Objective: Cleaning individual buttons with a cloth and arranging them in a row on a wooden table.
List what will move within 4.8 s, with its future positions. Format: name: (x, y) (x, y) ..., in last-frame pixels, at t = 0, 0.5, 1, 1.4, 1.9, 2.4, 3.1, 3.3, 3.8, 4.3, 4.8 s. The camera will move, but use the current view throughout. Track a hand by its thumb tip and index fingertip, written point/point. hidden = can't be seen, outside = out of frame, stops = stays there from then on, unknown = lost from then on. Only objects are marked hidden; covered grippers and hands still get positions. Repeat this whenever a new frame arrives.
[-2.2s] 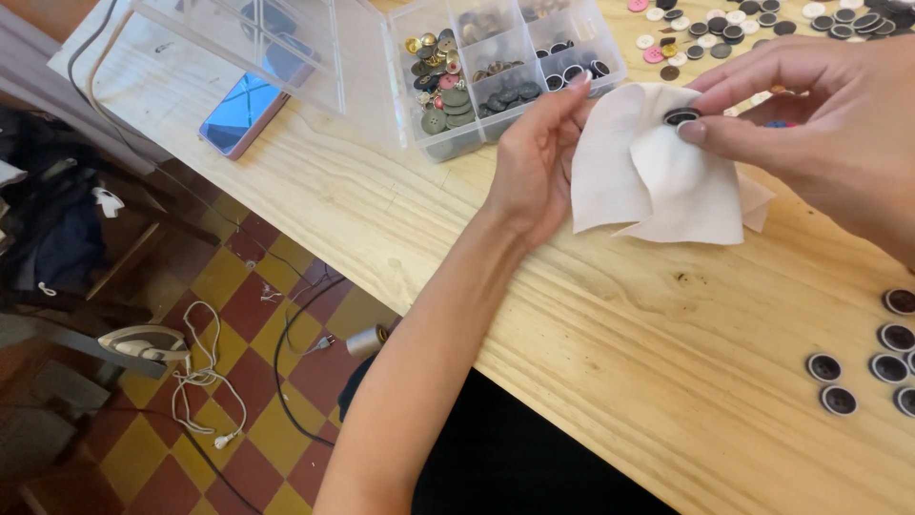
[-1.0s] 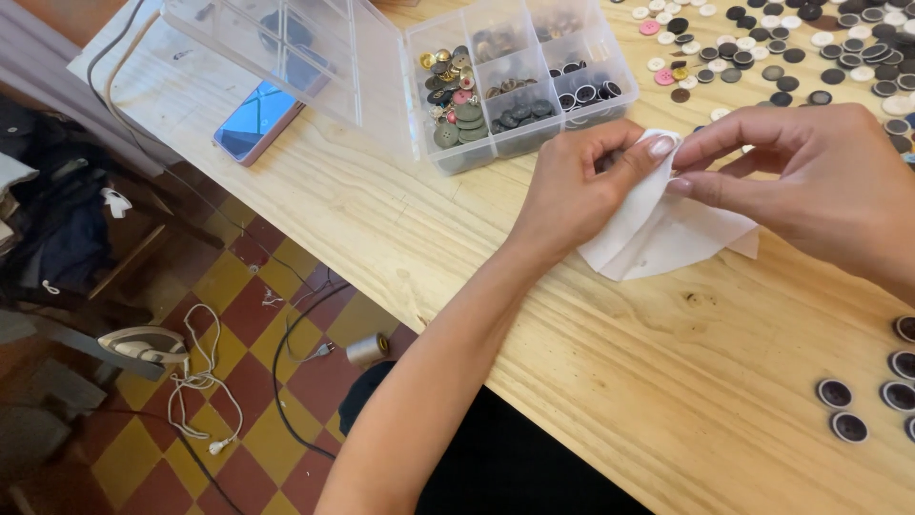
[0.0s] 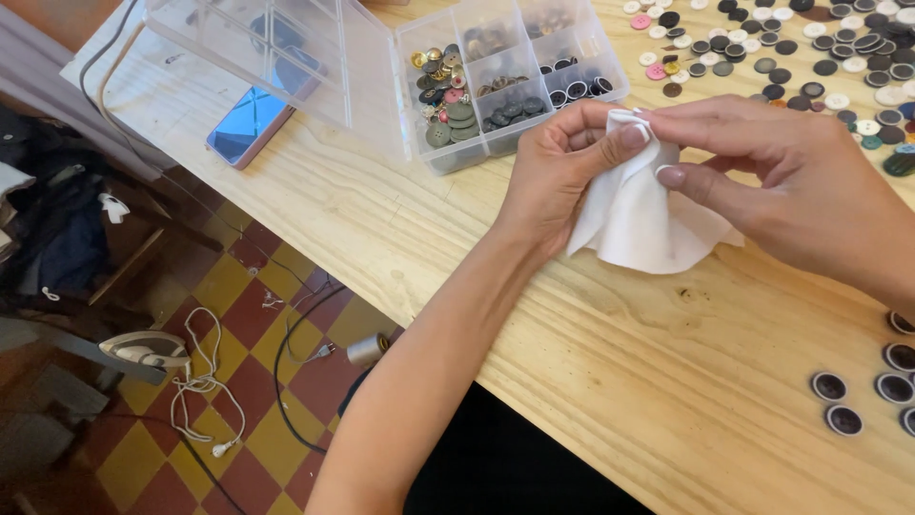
white cloth: (640, 203) (642, 212) (650, 210) (640, 203) (636, 205) (637, 214) (633, 213) (635, 208) (661, 199) (657, 217) (655, 207)
black button with white rim: hidden hidden hidden hidden hidden hidden (654, 153) (641, 137) (658, 130) (663, 156) (660, 145)
left hand: (640, 135)/(636, 124) (655, 147)/(636, 141) (652, 149)/(648, 138) (641, 132)/(643, 130) (645, 142)/(644, 131) (634, 146)/(639, 132) (649, 144)/(632, 148) (632, 122)/(630, 142) (653, 144)/(653, 136) (656, 163)/(651, 164) (652, 146)/(663, 141)
right hand: (669, 174)/(644, 122) (667, 184)/(641, 129) (666, 184)/(641, 129) (667, 185)/(643, 118) (663, 187)/(633, 125) (670, 174)/(636, 124) (667, 166)/(641, 124) (672, 136)/(664, 120) (675, 129)/(673, 121) (668, 156)/(659, 140) (642, 155)/(664, 128)

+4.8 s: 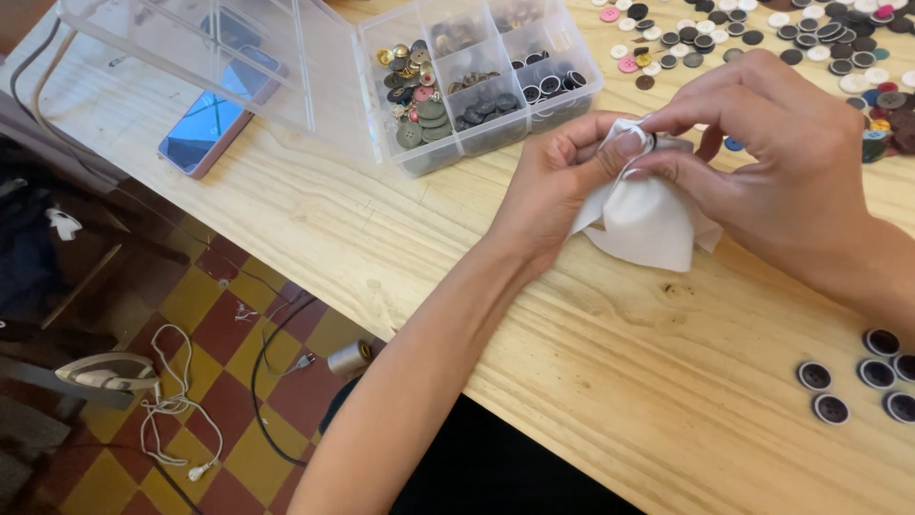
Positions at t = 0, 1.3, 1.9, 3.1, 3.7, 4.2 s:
white cloth: (643, 205) (655, 208) (651, 211) (658, 214) stops
black button with white rim: (646, 140) (645, 159) (652, 159) (658, 160) (657, 162) (655, 170)
left hand: (639, 142)/(649, 136) (644, 163)/(643, 156) (643, 162)/(647, 155) (647, 165)/(650, 159) (651, 168)/(653, 159) (651, 175)/(650, 166)
right hand: (627, 151)/(650, 122) (653, 145)/(634, 138) (634, 172)/(641, 129) (655, 166)/(646, 138) (652, 175)/(656, 149) (640, 168)/(638, 151)

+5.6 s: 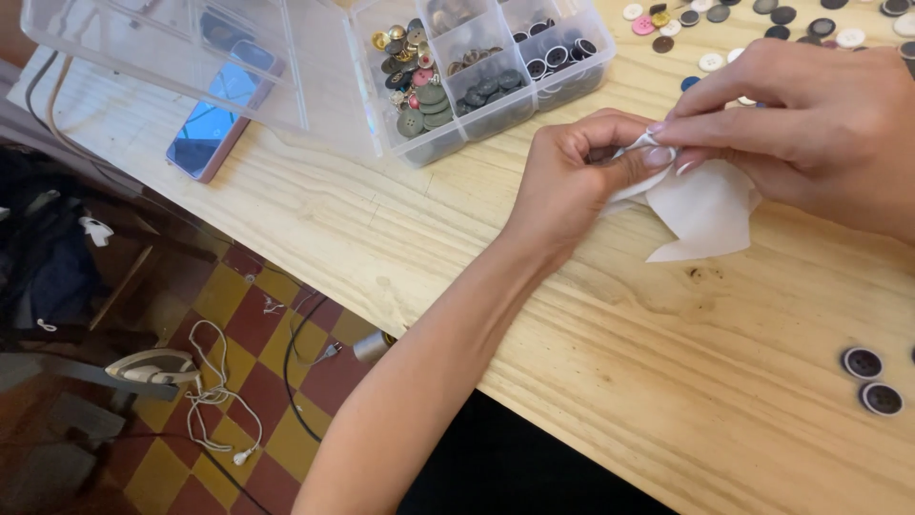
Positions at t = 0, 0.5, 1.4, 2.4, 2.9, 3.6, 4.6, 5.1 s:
black button with white rim: (671, 150) (673, 143) (672, 139) (680, 136) (684, 137) (680, 133) (679, 140) (674, 138)
right hand: (697, 121)/(658, 129) (690, 133)/(653, 121) (680, 139)/(651, 114) (659, 166)/(658, 122) (668, 148)/(677, 130) (670, 145)/(657, 114) (671, 144)/(675, 137) (668, 137)/(660, 127)

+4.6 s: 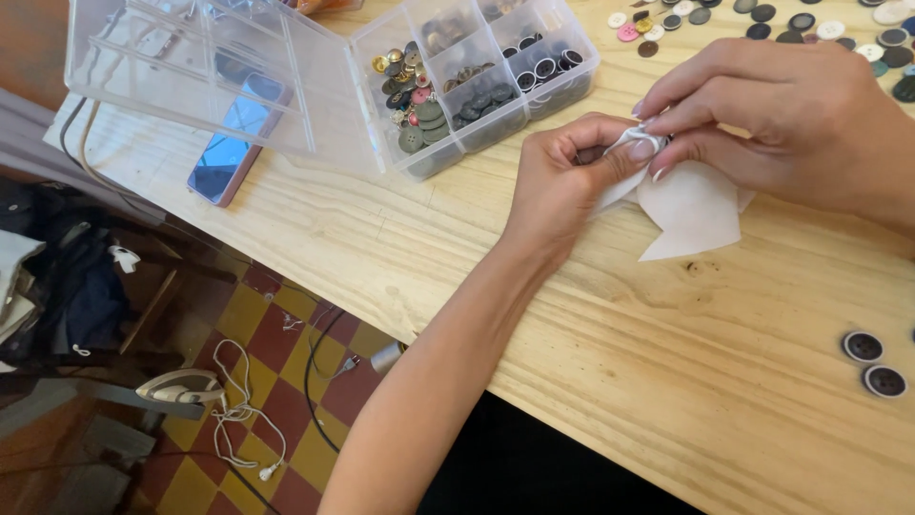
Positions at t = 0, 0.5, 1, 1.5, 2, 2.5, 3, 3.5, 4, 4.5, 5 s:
right hand: (651, 146)/(654, 140) (647, 140)/(638, 131) (645, 152)/(634, 130) (645, 146)/(639, 125) (653, 152)/(653, 121) (643, 144)/(643, 129) (650, 127)/(643, 128) (651, 140)/(632, 141) (652, 127)/(636, 140) (654, 144)/(624, 133) (642, 168)/(627, 124)

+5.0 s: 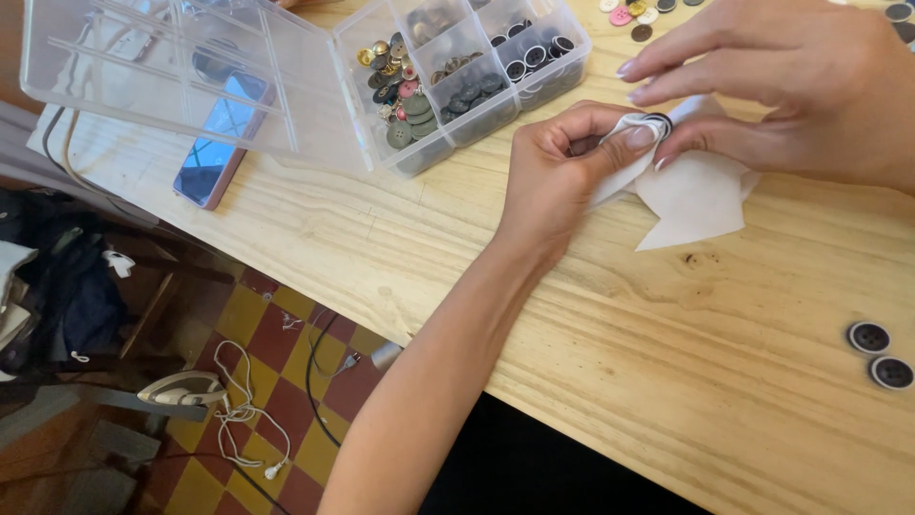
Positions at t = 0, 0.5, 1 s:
right hand: (648, 151)/(632, 105) (651, 131)/(625, 120) (645, 143)/(652, 122)

